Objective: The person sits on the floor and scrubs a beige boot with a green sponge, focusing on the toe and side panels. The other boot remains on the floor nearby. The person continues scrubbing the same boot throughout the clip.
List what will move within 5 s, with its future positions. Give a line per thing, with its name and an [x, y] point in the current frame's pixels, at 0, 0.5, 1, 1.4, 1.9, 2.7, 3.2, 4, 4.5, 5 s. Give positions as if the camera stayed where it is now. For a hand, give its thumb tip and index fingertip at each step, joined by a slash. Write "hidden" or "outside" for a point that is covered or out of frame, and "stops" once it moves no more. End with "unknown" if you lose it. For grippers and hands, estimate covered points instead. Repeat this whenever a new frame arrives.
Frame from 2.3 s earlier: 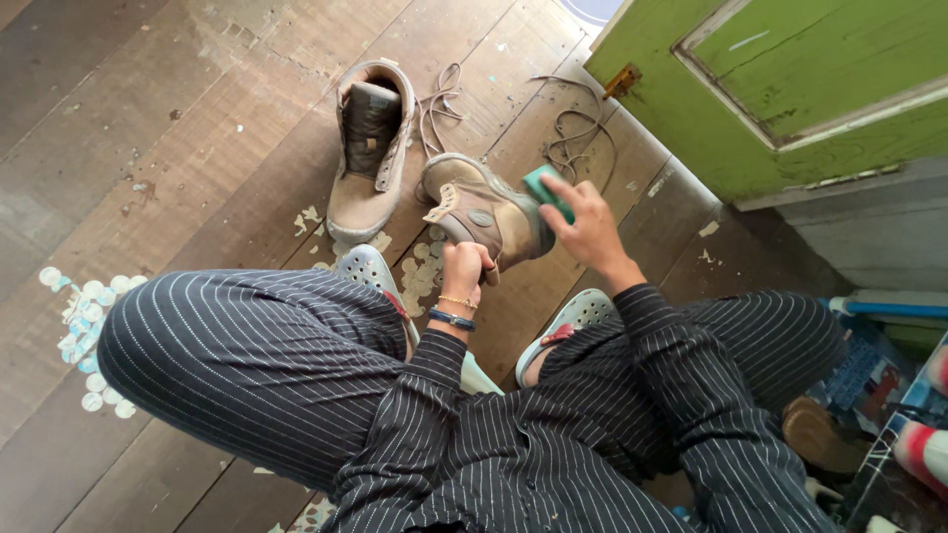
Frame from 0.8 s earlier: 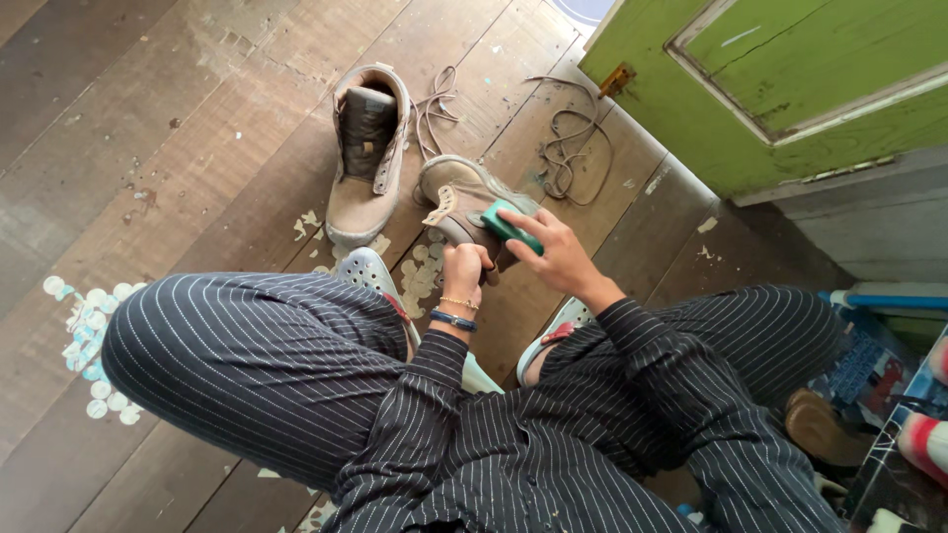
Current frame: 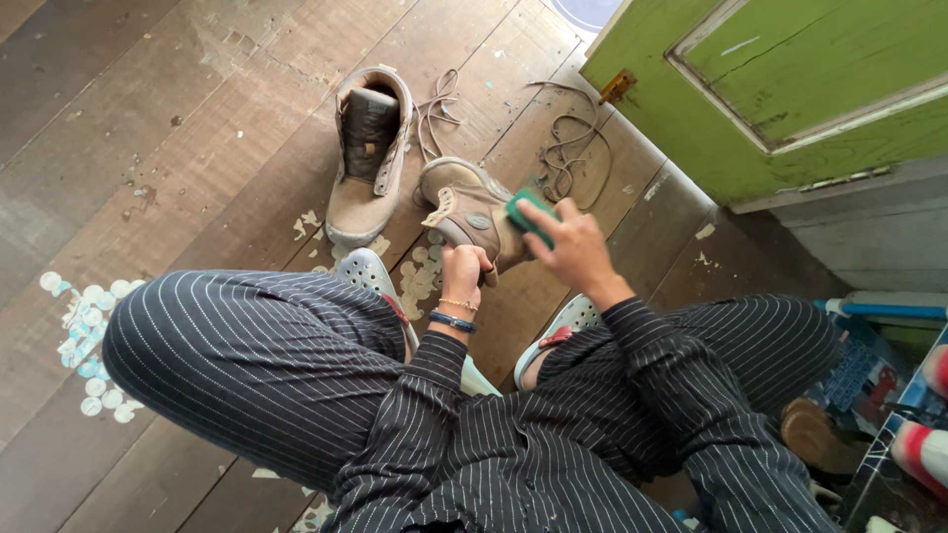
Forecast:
green scrubbing sponge: [532, 218] [509, 234] [529, 212] [552, 198] [511, 233] [543, 203] [511, 235] [525, 225] [509, 239] [524, 217]
right hand: [530, 239]/[523, 203] [509, 258]/[502, 219] [526, 236]/[525, 196] [546, 224]/[544, 187] [513, 260]/[504, 220] [538, 229]/[530, 191] [512, 261]/[501, 218] [524, 251]/[509, 211] [509, 269]/[501, 223] [523, 248]/[518, 201]

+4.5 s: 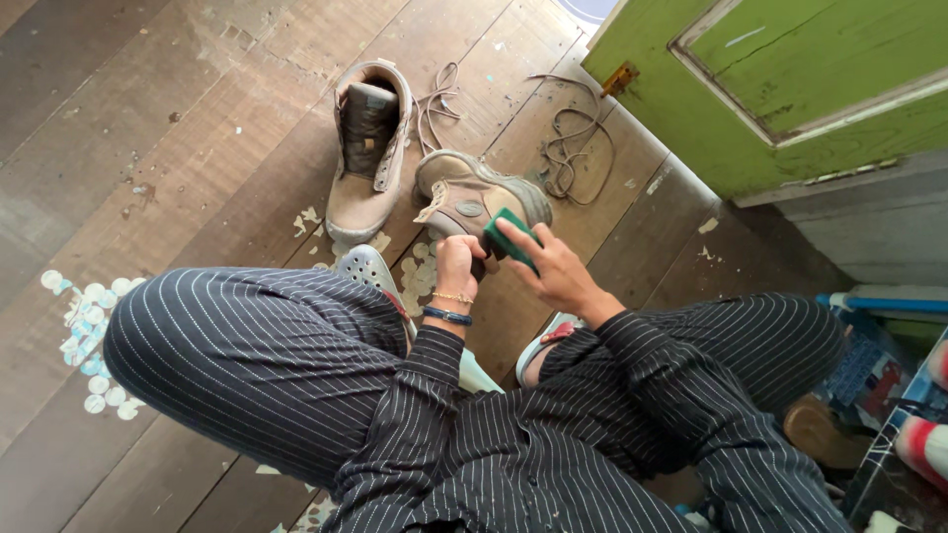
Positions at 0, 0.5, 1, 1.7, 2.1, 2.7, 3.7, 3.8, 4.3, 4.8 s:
green scrubbing sponge: [511, 237] [527, 214] [568, 193] [573, 195] [512, 239] [507, 243] [564, 198] [565, 198] [542, 214] [513, 244]
right hand: [512, 267]/[504, 221] [525, 246]/[521, 198] [557, 218]/[557, 175] [564, 217]/[567, 175] [512, 265]/[505, 217] [510, 268]/[506, 218] [555, 223]/[556, 180] [559, 220]/[571, 173] [543, 236]/[541, 191] [516, 267]/[509, 218]

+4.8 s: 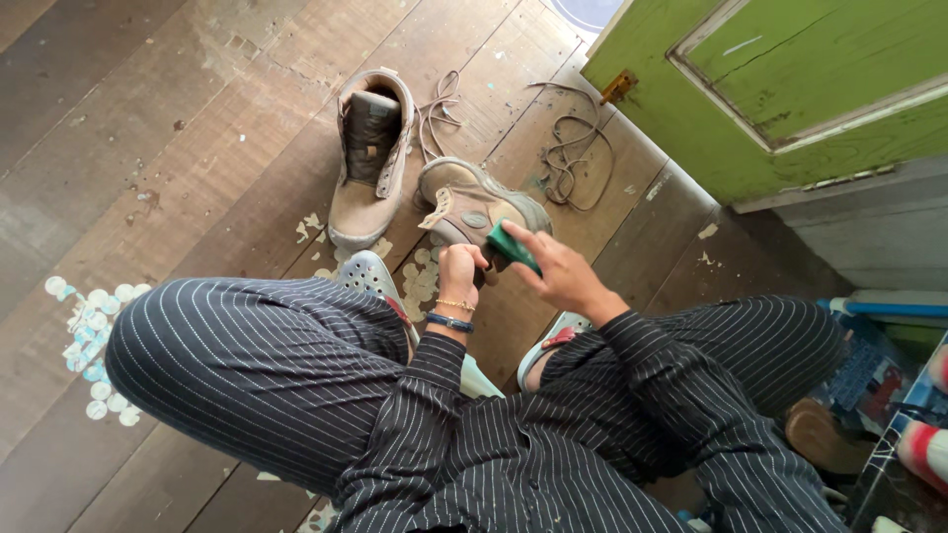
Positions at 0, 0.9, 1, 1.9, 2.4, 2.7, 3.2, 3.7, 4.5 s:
green scrubbing sponge: [512, 247] [554, 204] [561, 197] [509, 218] [525, 211] [533, 209] [511, 231] [532, 208] [505, 242]
right hand: [515, 270]/[508, 222] [548, 224]/[550, 184] [557, 218]/[567, 175] [511, 235]/[507, 203] [526, 231]/[522, 192] [531, 230]/[529, 195] [513, 251]/[507, 211] [531, 230]/[530, 192] [507, 266]/[502, 222]

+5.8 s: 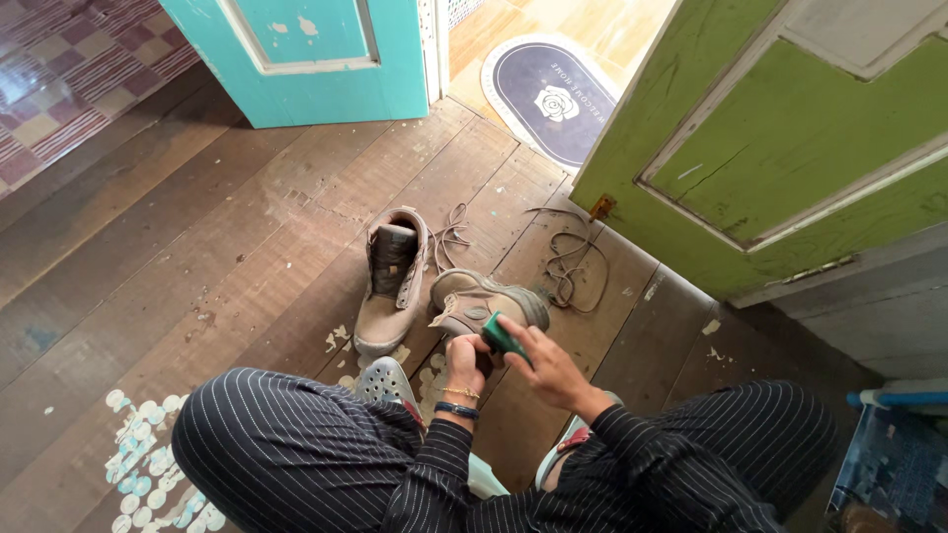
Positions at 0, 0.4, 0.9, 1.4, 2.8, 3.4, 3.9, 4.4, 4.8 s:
green scrubbing sponge: [505, 336] [559, 293] [529, 322] [505, 343] [501, 338] [518, 315] [561, 296] [507, 328] [541, 297]
right hand: [509, 358]/[503, 316] [552, 313]/[556, 272] [530, 348]/[530, 301] [511, 369]/[505, 320] [508, 366]/[492, 328] [520, 339]/[510, 306] [562, 316]/[550, 287] [515, 354]/[494, 328] [543, 315]/[531, 283]

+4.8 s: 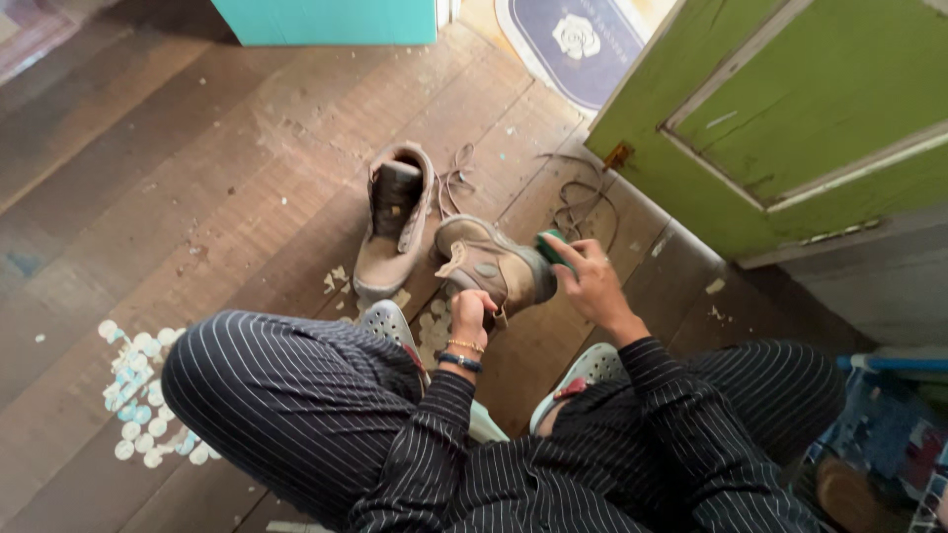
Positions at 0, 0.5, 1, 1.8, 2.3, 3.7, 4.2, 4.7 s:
green scrubbing sponge: [555, 249] [560, 255] [525, 266] [553, 247] [514, 257] [523, 261] [505, 275] [524, 261]
right hand: [556, 268]/[547, 234] [563, 278]/[542, 251] [531, 292]/[512, 263] [555, 266]/[543, 246] [524, 275]/[509, 255] [531, 284]/[516, 259] [513, 296]/[500, 267] [528, 284]/[518, 254]

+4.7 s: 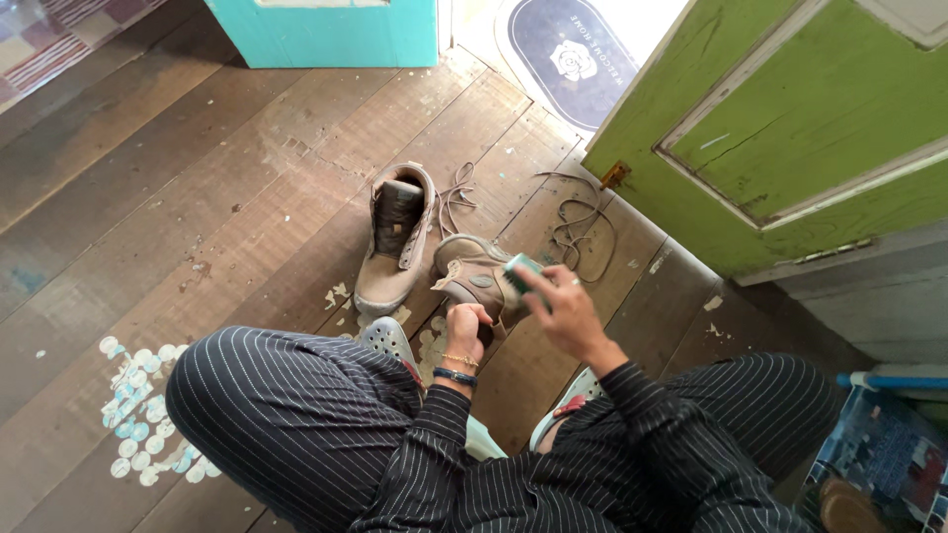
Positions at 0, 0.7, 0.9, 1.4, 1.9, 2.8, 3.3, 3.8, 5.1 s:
green scrubbing sponge: [524, 274] [516, 285] [512, 295] [538, 273] [554, 267] [544, 271] [574, 265] [535, 282] [526, 274]
right hand: [528, 297]/[518, 267] [523, 311]/[511, 277] [516, 321]/[501, 288] [541, 299]/[531, 262] [560, 293]/[537, 262] [542, 300]/[533, 262] [578, 291]/[561, 259] [537, 305]/[524, 275] [534, 290]/[523, 267]

